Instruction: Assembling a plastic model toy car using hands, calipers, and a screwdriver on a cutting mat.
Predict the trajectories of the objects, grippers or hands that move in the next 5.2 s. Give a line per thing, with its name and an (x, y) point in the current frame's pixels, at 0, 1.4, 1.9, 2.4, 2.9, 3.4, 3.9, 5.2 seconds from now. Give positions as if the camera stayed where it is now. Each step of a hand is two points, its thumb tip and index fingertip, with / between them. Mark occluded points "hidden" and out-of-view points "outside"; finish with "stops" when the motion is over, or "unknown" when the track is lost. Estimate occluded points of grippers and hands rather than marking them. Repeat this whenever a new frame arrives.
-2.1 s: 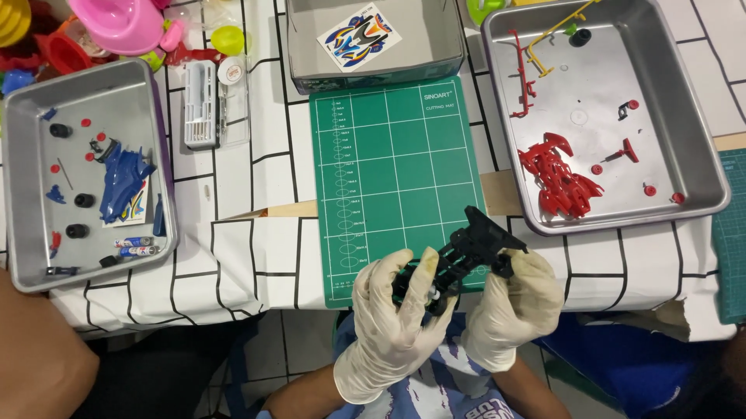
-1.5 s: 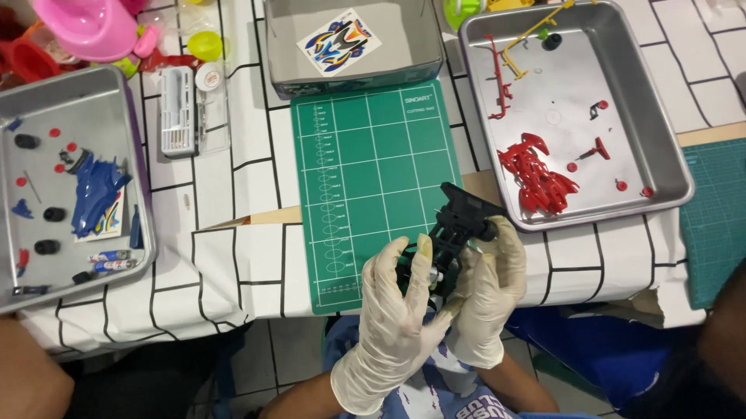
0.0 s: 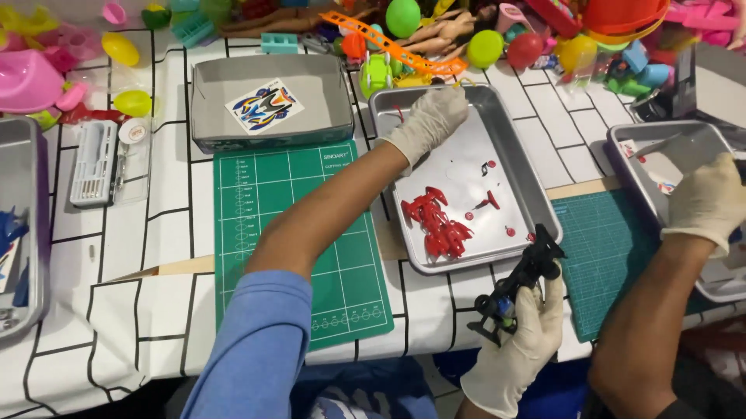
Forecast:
black toy car chassis: (519, 285) (336, 246) (316, 223) (327, 244) (332, 242) (330, 243) (332, 245) (293, 235)
black toy wheel: (437, 81) (278, 229) (267, 208) (273, 211) (267, 204) (270, 205) (272, 206) hidden
left hand: (449, 102)/(454, 108) (303, 239)/(285, 217) (288, 224)/(280, 201) (286, 232)/(286, 207) (281, 227)/(282, 202) (282, 223)/(283, 205) (284, 223)/(289, 206) (275, 241)/(278, 237)
right hand: (523, 288)/(552, 263) (320, 265)/(347, 204) (299, 227)/(322, 175) (331, 212)/(338, 203) (341, 212)/(349, 202) (338, 215)/(345, 203) (342, 217)/(351, 204) (277, 268)/(282, 192)

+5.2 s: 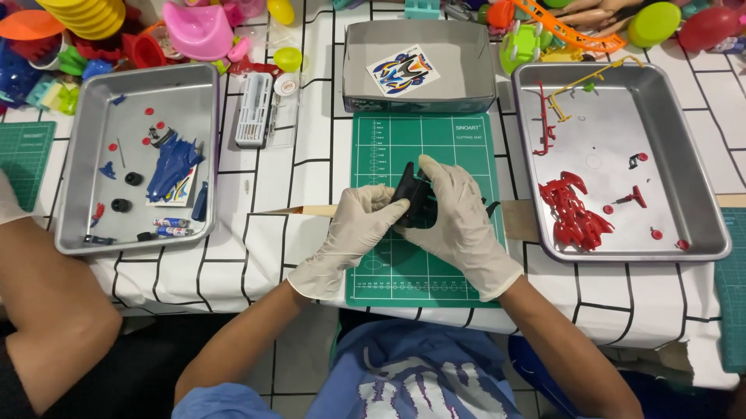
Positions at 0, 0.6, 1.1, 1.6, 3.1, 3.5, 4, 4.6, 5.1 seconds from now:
red car body shell: (572, 212) (572, 212) (572, 212) (572, 212) (413, 289) (415, 302) (404, 322) (410, 339) (414, 326)
red T-shaped spoiler piece: (633, 197) (633, 197) (633, 197) hidden (490, 348) (462, 365) (462, 368) (478, 388) (480, 381)
left hand: (412, 201)/(411, 198) (405, 200)/(406, 196) (404, 233)/(403, 150) (443, 234)/(437, 172) (431, 331)/(419, 291) (433, 343)/(416, 306) (434, 365)/(432, 325) (452, 383)/(426, 348) (456, 366)/(424, 317)
right hand: (400, 228)/(423, 156) (395, 236)/(430, 153) (567, 224)/(602, 194) (592, 220)/(645, 156) (483, 347)/(507, 331) (447, 366)/(477, 336) (454, 367)/(481, 351) (467, 389)/(498, 350) (464, 376)/(475, 351)

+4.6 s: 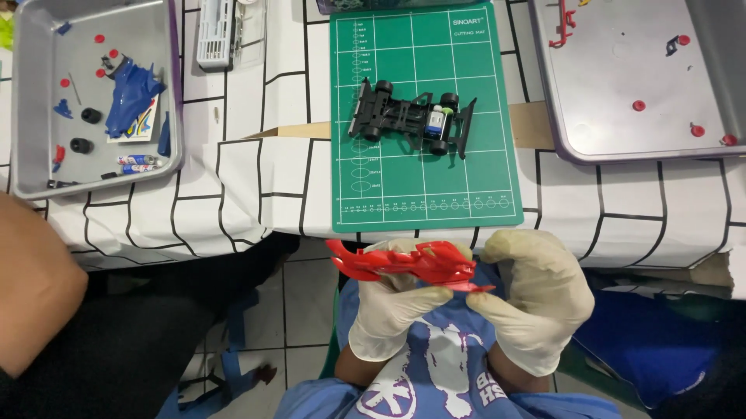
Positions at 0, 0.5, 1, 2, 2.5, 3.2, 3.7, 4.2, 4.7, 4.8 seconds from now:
black toy car chassis: (410, 119) (410, 119) (410, 119) (410, 119) (410, 119) (410, 119) (410, 119) (425, 123) (422, 102) (423, 100)
red car body shell: (406, 263) (412, 252) (406, 207) (483, 168) (444, 85) (433, 108) (434, 108) (434, 108) (413, 97) (414, 96)
red T-shaped spoiler piece: (476, 287) (477, 279) (452, 229) hidden hidden hidden hidden hidden hidden hidden
left hand: (448, 290)/(417, 256) (454, 278)/(416, 230) (443, 239)/(387, 187) (474, 274)/(473, 208) (366, 144)/(363, 52) (372, 145)/(374, 67) (368, 149)/(370, 66) (411, 140)/(423, 83) (406, 136)/(409, 69) (413, 136)/(409, 66)
right hand: (463, 291)/(500, 245) (460, 276)/(472, 248) (438, 274)/(460, 218) (447, 236)/(467, 161) (441, 132)/(417, 66) (422, 143)/(405, 97) (427, 147)/(409, 101) (426, 102)/(429, 50) (432, 107)/(468, 85) (425, 102)/(467, 76)

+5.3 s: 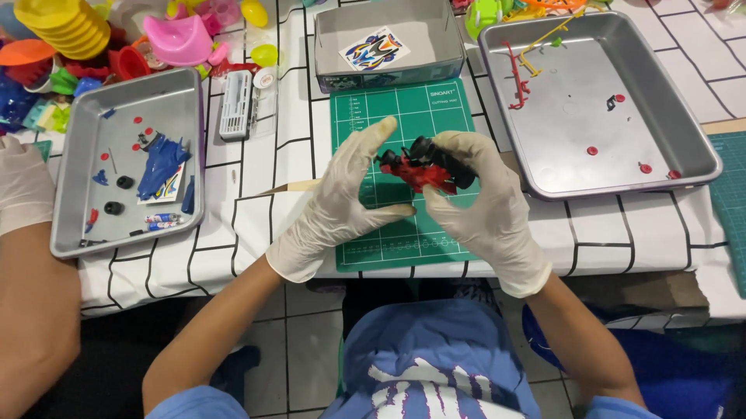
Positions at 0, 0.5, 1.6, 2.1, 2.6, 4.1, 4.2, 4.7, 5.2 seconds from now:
black toy car chassis: (434, 158) (425, 179) (414, 223) (427, 206) (429, 212) (431, 264) (428, 269) (419, 290) (428, 296)
red car body shell: (420, 176) (425, 194) (418, 240) (435, 228) (414, 246) (430, 286) (428, 292) (420, 314) (423, 330)
small black body clip: (611, 102) (611, 102) hidden (471, 212) (458, 224) hidden hidden hidden hidden
left hand: (421, 210)/(394, 121) (427, 209)/(424, 163) (434, 246)/(403, 218) (443, 226)/(408, 202) (413, 214)/(407, 207) (432, 254)/(420, 243) (429, 254)/(419, 245) (436, 279)/(426, 263) (426, 285)/(423, 272)
right hand: (424, 187)/(442, 144) (416, 207)/(419, 165) (639, 97)/(625, 100) (482, 223)/(483, 220) (459, 226)/(447, 217) (455, 271)/(441, 232) (456, 273)/(438, 236) (452, 320)/(433, 280) (477, 326)/(455, 300)

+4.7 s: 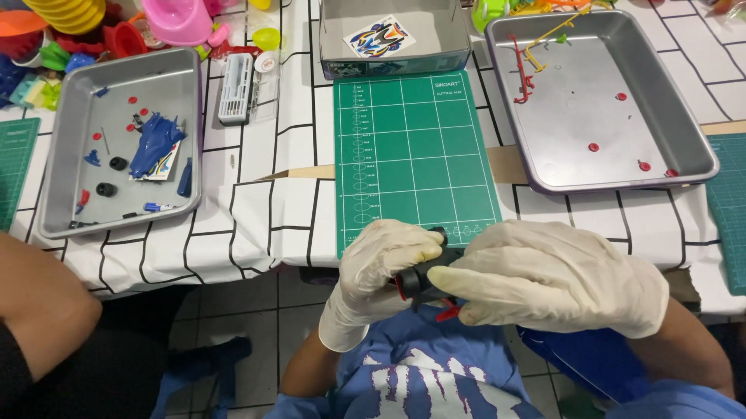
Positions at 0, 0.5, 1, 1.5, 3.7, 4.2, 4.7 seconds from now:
black toy car chassis: (427, 277) (435, 284) (421, 244) (389, 198) (399, 182) stops
red car body shell: (425, 301) (428, 318) (421, 266) (375, 200) (392, 174) stops
left hand: (442, 268)/(432, 251) (432, 273)/(430, 261) (443, 276)/(413, 238) (409, 186)/(388, 196) (545, 245)/(575, 201) (660, 374)/(583, 304) (634, 309)/(582, 249)
right hand: (457, 309)/(442, 266) (479, 317)/(459, 290) (479, 287)/(443, 219) (728, 298)/(662, 183) (687, 365)/(688, 224) (672, 370)/(670, 239) (712, 387)/(693, 244)

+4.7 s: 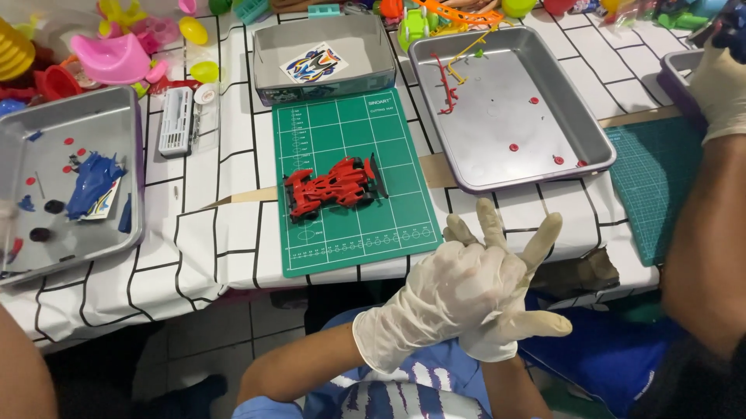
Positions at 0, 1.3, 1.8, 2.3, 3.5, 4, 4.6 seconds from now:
black toy car chassis: (338, 193) (338, 193) (338, 193) (338, 193) (338, 193) (356, 182) (356, 208)
red car body shell: (330, 187) (330, 187) (330, 187) (330, 187) (330, 187) (349, 181) (345, 203)
small red roller: (558, 159) (558, 159) (558, 159) (558, 159) hidden hidden (401, 192)
left hand: (537, 283)/(491, 235) (502, 382)/(496, 377) (535, 374)/(527, 373) (369, 397)/(356, 307) (305, 231)/(278, 182) (358, 209)/(344, 147) (348, 232)/(356, 169)
right hand: (598, 342)/(572, 219) (597, 249)/(582, 219) (594, 261)/(573, 269) (619, 198)/(640, 214) (558, 146)/(558, 132) (423, 213)/(414, 186) (405, 200)/(400, 179)

